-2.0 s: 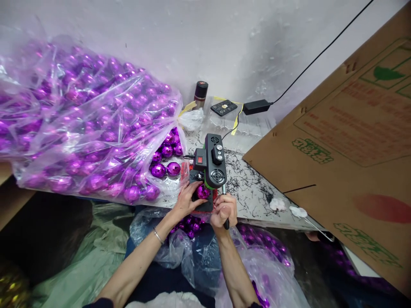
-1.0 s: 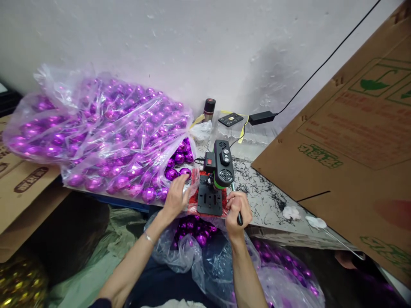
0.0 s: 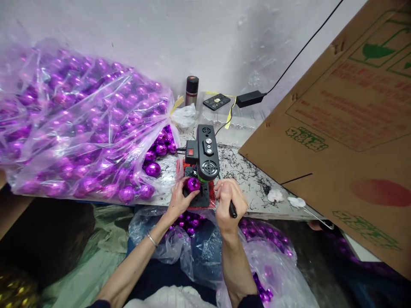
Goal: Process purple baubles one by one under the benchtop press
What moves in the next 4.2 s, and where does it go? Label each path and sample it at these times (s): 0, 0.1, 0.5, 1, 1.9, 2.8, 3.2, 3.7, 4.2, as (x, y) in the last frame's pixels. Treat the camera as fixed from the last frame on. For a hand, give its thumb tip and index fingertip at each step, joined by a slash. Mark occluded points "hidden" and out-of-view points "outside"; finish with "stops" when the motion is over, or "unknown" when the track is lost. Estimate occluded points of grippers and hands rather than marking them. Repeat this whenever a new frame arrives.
press lever with black grip: (232, 209) (232, 209) (228, 215) (220, 217) (230, 209) (231, 209) (231, 212) (222, 217) (220, 217)
shiny purple bauble: (153, 169) (153, 169) (153, 169) (153, 169) (153, 169) (173, 176) (194, 185) (199, 188) (199, 188)
left hand: (197, 190)/(190, 179) (199, 191)/(192, 179) (202, 193)/(195, 182) (202, 193)/(195, 182) (202, 201)/(198, 186) (175, 175)/(172, 167) (198, 192)/(191, 179) (202, 193)/(196, 180) (204, 194)/(196, 180)
right hand: (224, 185)/(214, 199) (225, 186)/(214, 199) (221, 193)/(211, 203) (219, 201)/(208, 206) (224, 190)/(214, 203) (226, 186)/(214, 201) (225, 187)/(214, 201) (219, 197)/(208, 204) (219, 201)/(208, 205)

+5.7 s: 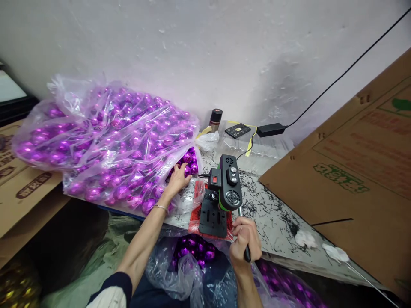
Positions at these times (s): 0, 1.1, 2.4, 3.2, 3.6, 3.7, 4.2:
press lever with black grip: (247, 252) (256, 249) (249, 253) (242, 252) (241, 249) (235, 248) (249, 251)
shiny purple bauble: (186, 170) (213, 210) (215, 213) (215, 212) (215, 211) (215, 211) (215, 238)
left hand: (190, 176)/(187, 165) (218, 218)/(212, 202) (219, 219)/(214, 204) (219, 219)/(214, 204) (219, 217)/(214, 203) (219, 216)/(215, 203) (212, 237)/(207, 212)
right hand: (243, 227)/(232, 237) (250, 221)/(237, 232) (246, 228)/(232, 236) (243, 233)/(228, 237) (240, 232)/(227, 236) (238, 233)/(227, 236) (247, 225)/(234, 237)

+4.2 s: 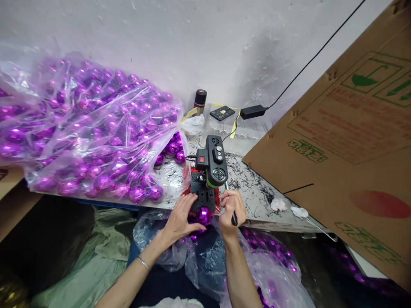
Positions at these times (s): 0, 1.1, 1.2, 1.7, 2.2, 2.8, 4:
press lever with black grip: (234, 218) (242, 209) (243, 209) (240, 214) (228, 222) (228, 220) (236, 217)
shiny purple bauble: (180, 157) (198, 194) (200, 193) (203, 193) (204, 194) (205, 193) hidden
left hand: (201, 214)/(196, 193) (201, 199)/(195, 185) (203, 200)/(197, 186) (206, 199)/(202, 185) (207, 200)/(202, 186) (207, 201)/(203, 186) (172, 171)/(168, 162)
right hand: (232, 198)/(221, 209) (237, 187)/(226, 203) (238, 186)/(227, 203) (235, 191)/(223, 204) (227, 205)/(215, 210) (228, 205)/(216, 210) (233, 196)/(221, 209)

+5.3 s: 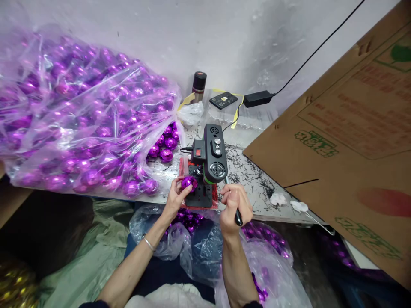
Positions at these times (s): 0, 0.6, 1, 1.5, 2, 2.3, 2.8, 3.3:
press lever with black grip: (238, 216) (241, 212) (242, 215) (236, 220) (226, 224) (225, 221) (219, 215) (230, 217)
shiny purple bauble: (189, 184) (196, 186) (201, 187) (201, 187) (201, 186) (201, 187) (201, 188) (198, 217)
right hand: (233, 192)/(220, 206) (237, 185)/(224, 202) (237, 188)/(223, 203) (231, 194)/(219, 206) (226, 203)/(213, 207) (224, 203)/(212, 207) (221, 203)/(212, 208) (228, 197)/(216, 207)

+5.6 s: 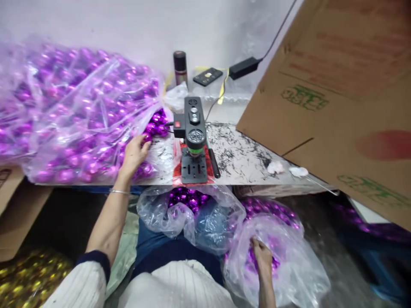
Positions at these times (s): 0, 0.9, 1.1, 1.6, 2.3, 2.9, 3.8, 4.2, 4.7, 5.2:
press lever with black grip: (215, 164) (232, 185) (231, 186) (231, 186) (230, 185) (230, 186) (229, 187) (228, 187) (221, 193) (223, 193)
shiny purple bauble: (145, 139) (173, 157) (180, 162) (176, 168) (194, 167) (195, 170) (190, 165) (198, 168) stops
left hand: (150, 142)/(149, 137) (167, 153)/(173, 153) (175, 158)/(178, 157) (179, 168)/(178, 162) (199, 173)/(192, 160) (200, 176)/(193, 161) (191, 168)/(187, 159) (201, 173)/(195, 160) stops
right hand: (256, 229)/(254, 239) (209, 160)/(201, 153) (210, 160)/(201, 156) (210, 158)/(201, 154) (211, 158)/(201, 154) (212, 159)/(201, 155) (211, 158)/(199, 155) (211, 159)/(200, 155) (213, 169)/(203, 178) (213, 173)/(204, 180)

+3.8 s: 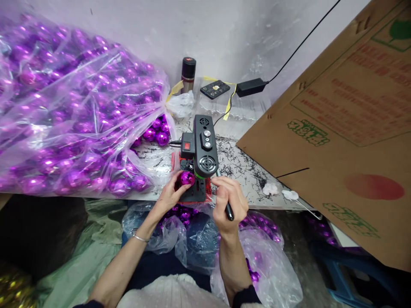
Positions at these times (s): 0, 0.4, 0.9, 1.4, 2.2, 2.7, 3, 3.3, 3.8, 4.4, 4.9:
press lever with black grip: (229, 210) (228, 210) (220, 215) (221, 214) (234, 204) (223, 209) (225, 208) (233, 201) (234, 203) (233, 207) (220, 215)
shiny purple bauble: (187, 178) (195, 182) (196, 182) (196, 182) (194, 186) hidden hidden hidden hidden hidden hidden
shiny purple bauble: (162, 138) (162, 138) (162, 138) (162, 138) (162, 138) (164, 137) (163, 142) (179, 178) (192, 177) (195, 180) (195, 181)
left hand: (189, 183)/(184, 171) (198, 187)/(193, 173) (199, 187)/(193, 174) (200, 188)/(194, 174) (197, 196)/(192, 179) (167, 144)/(168, 132) (169, 144)/(163, 136) (181, 180)/(177, 169) (196, 185)/(190, 170) (199, 187)/(194, 172) (200, 188)/(194, 173)
right hand: (221, 187)/(208, 183) (220, 189)/(209, 184) (219, 197)/(206, 203) (218, 200)/(206, 203) (225, 189)/(212, 200) (220, 193)/(207, 203) (223, 191)/(210, 203) (228, 182)/(214, 198) (229, 182)/(215, 198) (226, 186)/(213, 199) (219, 198)/(205, 203)

